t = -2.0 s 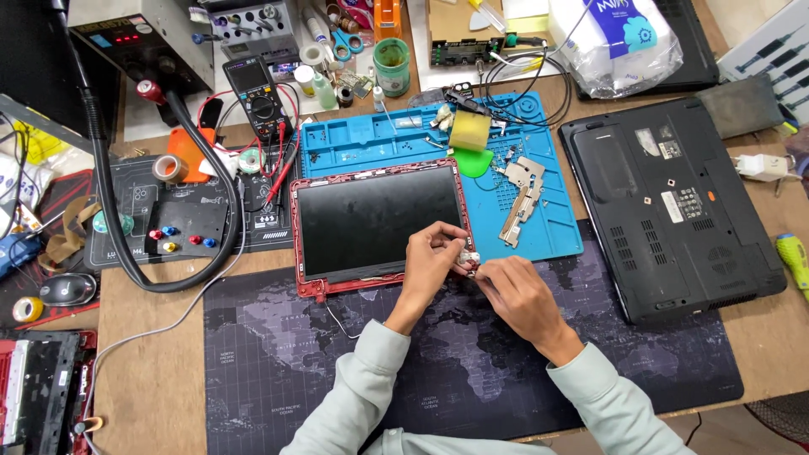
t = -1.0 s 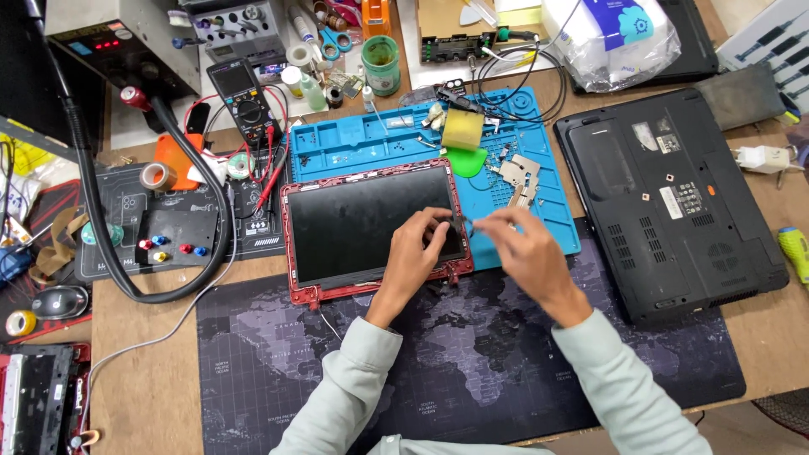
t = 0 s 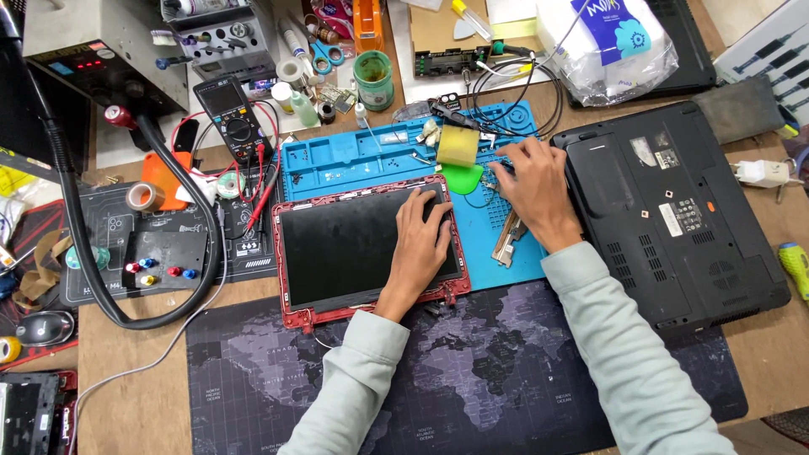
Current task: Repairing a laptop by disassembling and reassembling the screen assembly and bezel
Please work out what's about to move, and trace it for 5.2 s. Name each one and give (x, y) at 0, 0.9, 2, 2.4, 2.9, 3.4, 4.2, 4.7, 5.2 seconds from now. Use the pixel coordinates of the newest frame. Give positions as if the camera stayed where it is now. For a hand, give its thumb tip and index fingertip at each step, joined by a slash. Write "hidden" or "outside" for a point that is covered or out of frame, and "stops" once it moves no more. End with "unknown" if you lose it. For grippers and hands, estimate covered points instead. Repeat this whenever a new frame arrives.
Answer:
small black and silver circuit board: hidden hidden (523, 154) (525, 151) (525, 146) (517, 153) (511, 156) stops
left hand: (446, 223)/(449, 207) (447, 223)/(451, 208) (448, 224)/(451, 208) (448, 224)/(451, 208) (446, 224)/(449, 208) (445, 224)/(448, 208) (448, 221)/(449, 206) (435, 253)/(430, 244) (438, 272)/(435, 258)
right hand: (492, 165)/(499, 153) (487, 146)/(492, 152) (500, 176)/(516, 152) (504, 165)/(517, 143) (507, 158)/(517, 138) (515, 153)/(514, 138) (499, 154)/(500, 155) (448, 264)/(441, 260) (442, 270)/(435, 270)

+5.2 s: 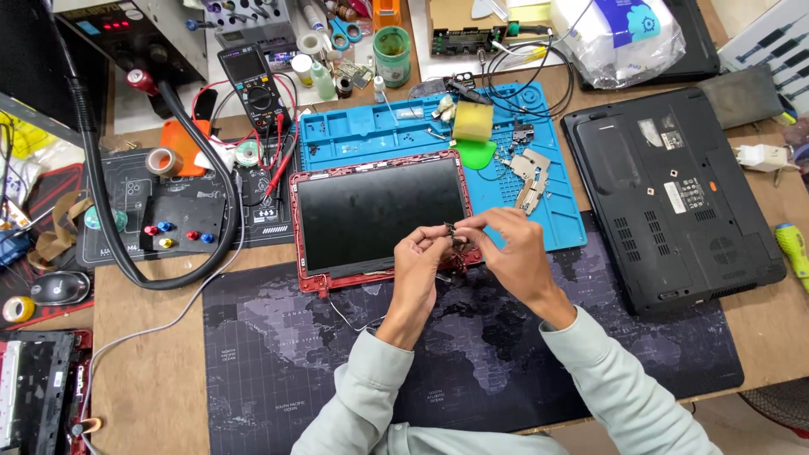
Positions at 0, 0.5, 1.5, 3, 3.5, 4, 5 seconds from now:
red laptop screen assembly: (383, 220) (383, 220) (376, 242) (341, 230) stops
left hand: (453, 239)/(449, 226) (440, 233)/(434, 217) (300, 262)/(297, 263) (419, 280)/(423, 264) (414, 284)/(424, 267) (411, 290)/(418, 273) (415, 288)/(431, 257)
right hand: (462, 230)/(455, 230) (471, 208)/(463, 221) (454, 202)/(449, 217) (426, 241)/(436, 248) (443, 275)/(436, 267) (439, 281)/(433, 280) (438, 297)/(437, 264)

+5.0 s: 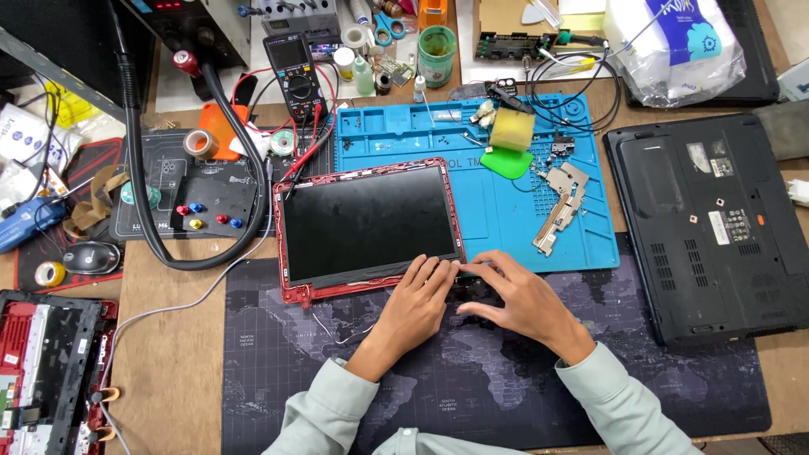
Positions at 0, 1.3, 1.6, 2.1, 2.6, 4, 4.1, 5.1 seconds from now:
black screwdriver with blue cap: (252, 11) (252, 11) (252, 11) (252, 13) (254, 1) (461, 182) stops
left hand: (439, 294)/(459, 265) (392, 242)/(400, 224) (298, 132)/(305, 119) (249, 98)/(261, 87) (250, 96)/(263, 84) (361, 162)/(361, 166) (356, 138)/(353, 138) (366, 141)/(361, 146)
right hand: (463, 306)/(466, 273) (423, 251)/(423, 228) (378, 161)/(379, 148) (254, 24)/outside (234, 5)/outside (479, 172)/(480, 164) stops

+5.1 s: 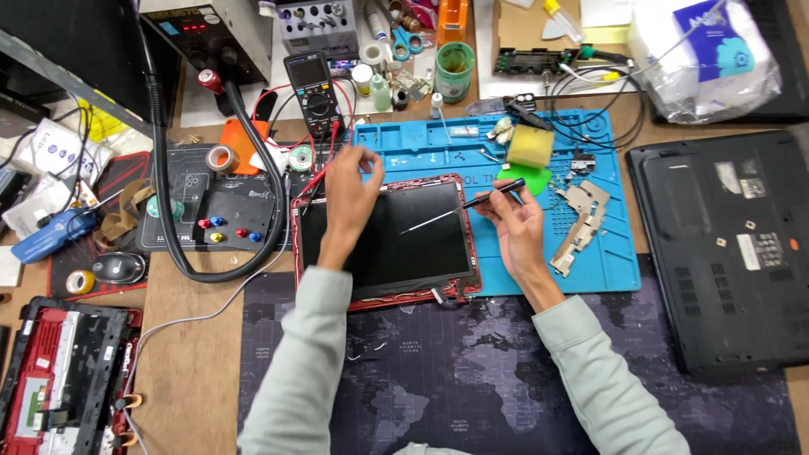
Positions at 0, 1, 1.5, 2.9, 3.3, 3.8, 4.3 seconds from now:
black screwdriver with blue cap: (474, 202) (490, 247) (516, 243) (499, 264) (501, 264) (495, 262) (494, 263)
left hand: (379, 161)/(374, 166) (402, 250)/(405, 248) (428, 261)/(417, 234) (481, 312)/(481, 287) stops
right hand: (495, 193)/(497, 184) (514, 243)/(518, 236) (544, 238)/(570, 214) (496, 265)/(513, 250) (493, 263)/(519, 250) (495, 258)/(508, 251) (497, 256)/(506, 247)

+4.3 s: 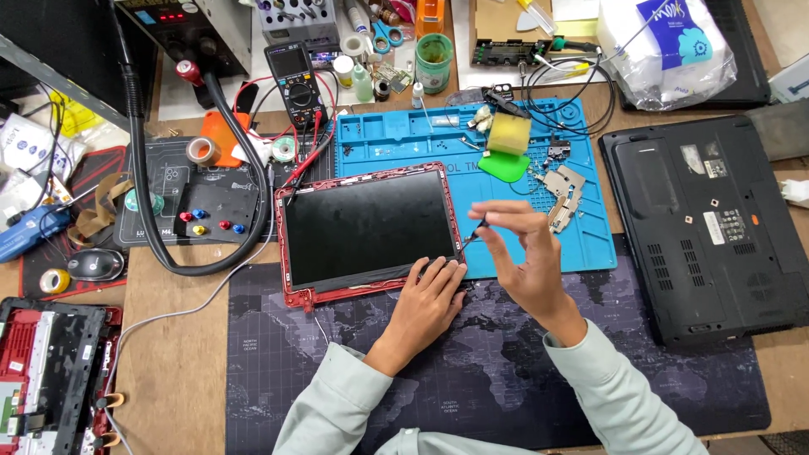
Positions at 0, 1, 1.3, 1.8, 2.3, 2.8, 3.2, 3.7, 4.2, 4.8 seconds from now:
black screwdriver with blue cap: (477, 230) (469, 221) (455, 176) (411, 141) (418, 130) (414, 132) (424, 145) (421, 211) (413, 228) (278, 177)
left hand: (465, 290)/(465, 268) (469, 298)/(465, 271) (430, 264)/(429, 240) (344, 142)/(342, 140) (339, 129)/(350, 119) (344, 122)/(349, 122) (335, 133)/(334, 139) (328, 225)/(332, 227) (320, 239)/(327, 244) (276, 228)/(267, 215)
right hand: (479, 229)/(488, 219) (468, 226)/(484, 201) (446, 183)/(448, 164) (417, 142)/(411, 134) (423, 130)/(417, 124) (419, 133)/(413, 126) (423, 148)/(420, 140) (446, 208)/(452, 200) (429, 226)/(445, 220) (287, 178)/(304, 144)

